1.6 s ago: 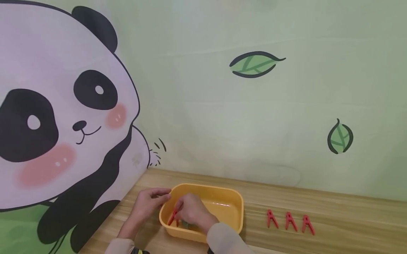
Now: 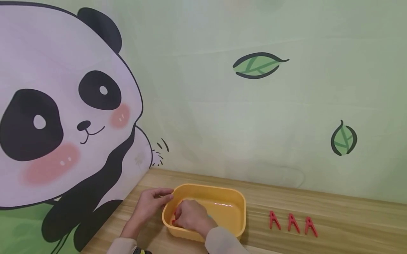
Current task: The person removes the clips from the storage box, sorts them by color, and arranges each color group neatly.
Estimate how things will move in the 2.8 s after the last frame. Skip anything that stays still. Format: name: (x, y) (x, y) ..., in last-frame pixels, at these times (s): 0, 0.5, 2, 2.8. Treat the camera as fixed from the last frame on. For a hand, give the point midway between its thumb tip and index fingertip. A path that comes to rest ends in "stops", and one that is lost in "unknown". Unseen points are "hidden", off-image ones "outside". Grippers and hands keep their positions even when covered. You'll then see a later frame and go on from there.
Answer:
red plastic clip: (176, 216) (180, 212) (242, 196) (290, 199)
right hand: (174, 215) (179, 204) (237, 187) (282, 190)

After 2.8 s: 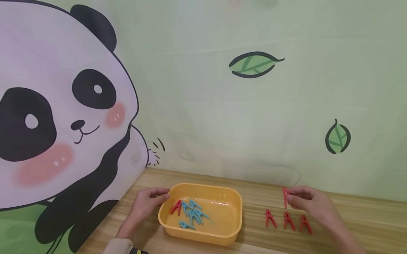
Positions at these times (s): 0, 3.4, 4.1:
red plastic clip: (286, 197) (321, 226) (321, 226)
right hand: (277, 189) (312, 209) (268, 187)

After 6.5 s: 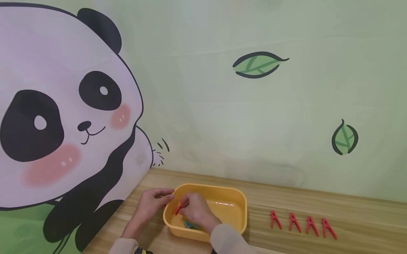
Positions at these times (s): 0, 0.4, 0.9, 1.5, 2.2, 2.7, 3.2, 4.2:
red plastic clip: (180, 208) (180, 208) (181, 207) (181, 210) (179, 214) (179, 212) (187, 203) (236, 196)
right hand: (180, 202) (181, 204) (182, 204) (184, 204) (179, 208) (181, 211) (186, 201) (231, 193)

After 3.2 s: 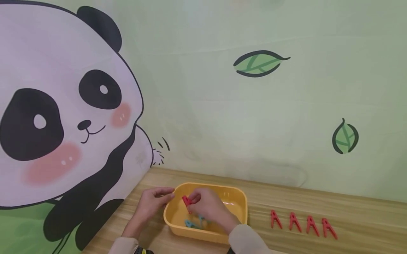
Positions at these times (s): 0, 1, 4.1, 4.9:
red plastic clip: (188, 202) (236, 195) hidden (347, 230)
right hand: (187, 200) (232, 192) unknown

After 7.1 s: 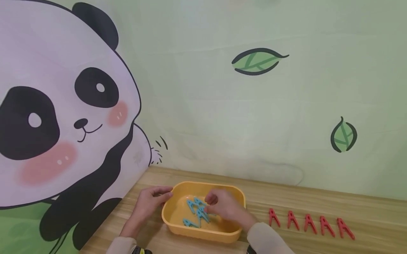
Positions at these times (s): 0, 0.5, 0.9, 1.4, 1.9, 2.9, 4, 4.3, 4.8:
blue plastic clip: (205, 210) (204, 210) (204, 210) (205, 211) (207, 207) (218, 197) (262, 213) (268, 218) (275, 233)
right hand: (203, 200) (203, 204) (204, 206) (205, 205) (205, 202) (214, 193) (254, 205) (260, 210) (266, 222)

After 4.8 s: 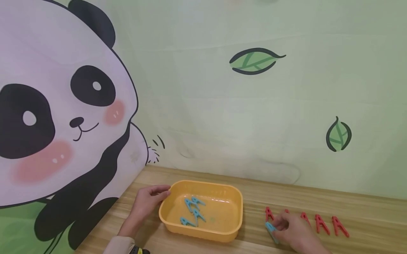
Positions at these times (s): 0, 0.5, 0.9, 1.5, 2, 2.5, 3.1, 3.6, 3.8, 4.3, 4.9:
right hand: (263, 220) (265, 225) (266, 226) (266, 226) (266, 227) (266, 223) (236, 204) (210, 199) (204, 199) (196, 202) (194, 208)

